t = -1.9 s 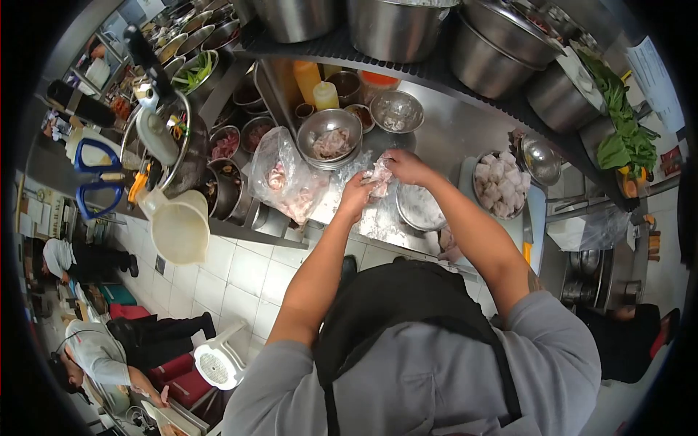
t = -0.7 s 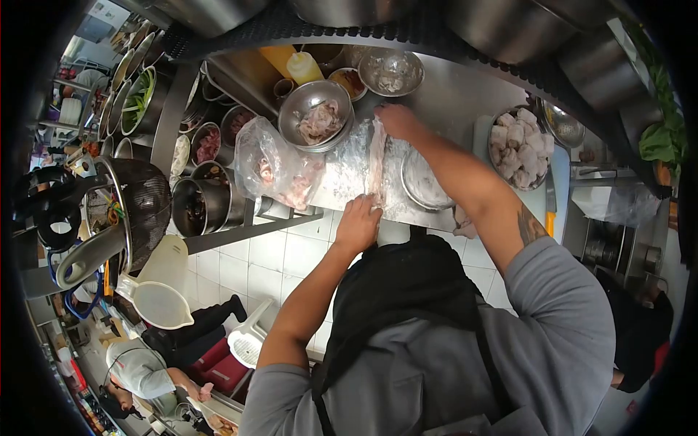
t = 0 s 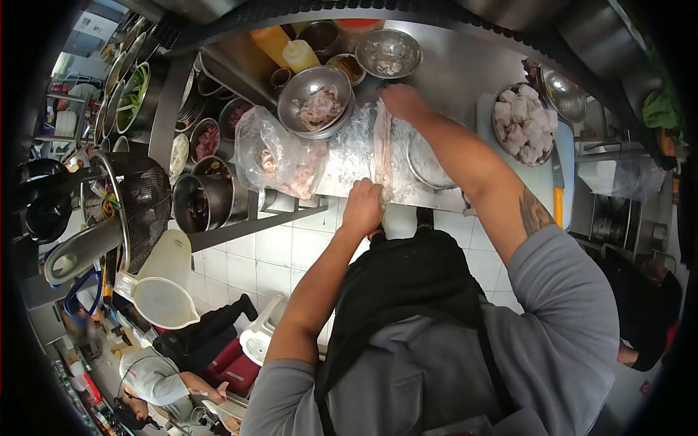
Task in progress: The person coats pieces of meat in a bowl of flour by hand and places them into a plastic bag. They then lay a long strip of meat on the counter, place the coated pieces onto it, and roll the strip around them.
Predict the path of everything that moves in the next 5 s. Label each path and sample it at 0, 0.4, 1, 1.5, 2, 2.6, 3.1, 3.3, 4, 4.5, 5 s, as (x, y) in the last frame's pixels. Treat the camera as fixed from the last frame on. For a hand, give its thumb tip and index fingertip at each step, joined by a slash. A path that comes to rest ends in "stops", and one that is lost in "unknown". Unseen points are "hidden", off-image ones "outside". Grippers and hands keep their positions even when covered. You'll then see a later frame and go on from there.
long strip of meat: (383, 145) (382, 152) (364, 159) (364, 159) (364, 159) (374, 163) (370, 159) (368, 155) (360, 167) (361, 160) (365, 159)
small pale scrap of meat: hidden (367, 200) (377, 165) (407, 68) hidden hidden hidden hidden hidden hidden hidden
left hand: (378, 204)/(379, 189) (375, 206)/(371, 196) (361, 162)/(373, 160) (367, 181)/(363, 174) (365, 183)/(365, 172) (387, 200)/(394, 186) (377, 205)/(383, 191) (374, 210)/(380, 198) (362, 216)/(362, 203) (380, 192)/(372, 186) (379, 204)/(375, 200)
right hand: (389, 99)/(387, 98) (388, 101)/(386, 98) (391, 172)/(380, 147) (403, 73)/(411, 62) (386, 119)/(379, 117) (398, 147)/(395, 145) (392, 161)/(390, 156) (391, 174)/(388, 170) (387, 188)/(388, 184) (391, 183)/(387, 178) (394, 175)/(388, 172)

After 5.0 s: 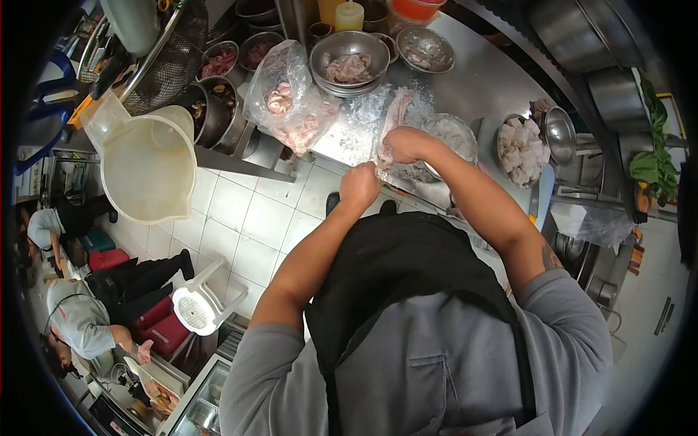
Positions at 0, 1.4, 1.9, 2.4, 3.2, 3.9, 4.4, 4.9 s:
long strip of meat: (392, 123) (396, 129) (397, 138) (400, 126) (396, 123) (405, 120) (403, 123) (399, 123)
floppy pale piece of meat: (383, 160) (451, 34) (369, 53) hidden hidden hidden hidden hidden
left hand: (375, 177)/(371, 173) (382, 184)/(377, 170) (348, 78)/(355, 70) (276, 85)/(275, 77) (383, 161)/(375, 162) (376, 163)/(381, 153) (363, 168)/(377, 157) (363, 168)/(377, 158)
right hand: (399, 154)/(393, 150) (485, 33)/(472, 24) (410, 38)/(394, 37) (386, 166)/(382, 162) (411, 93)/(413, 92) (423, 137)/(422, 136) (395, 169)/(397, 165) (388, 163)/(395, 160)

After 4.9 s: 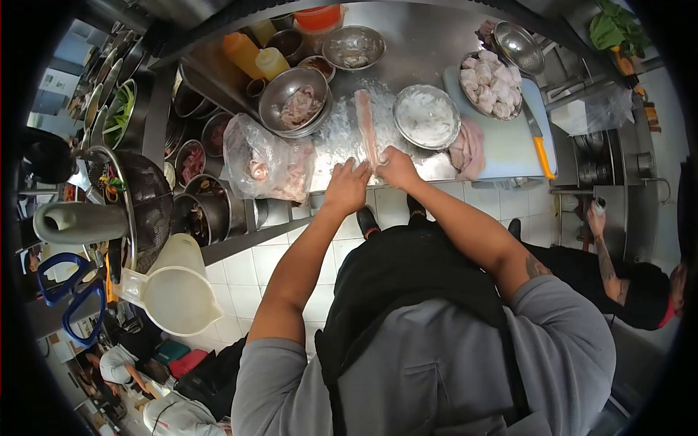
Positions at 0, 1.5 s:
left hand: (360, 185)/(367, 169) (360, 136)/(362, 119)
right hand: (378, 168)/(384, 161) (384, 199)/(381, 192)

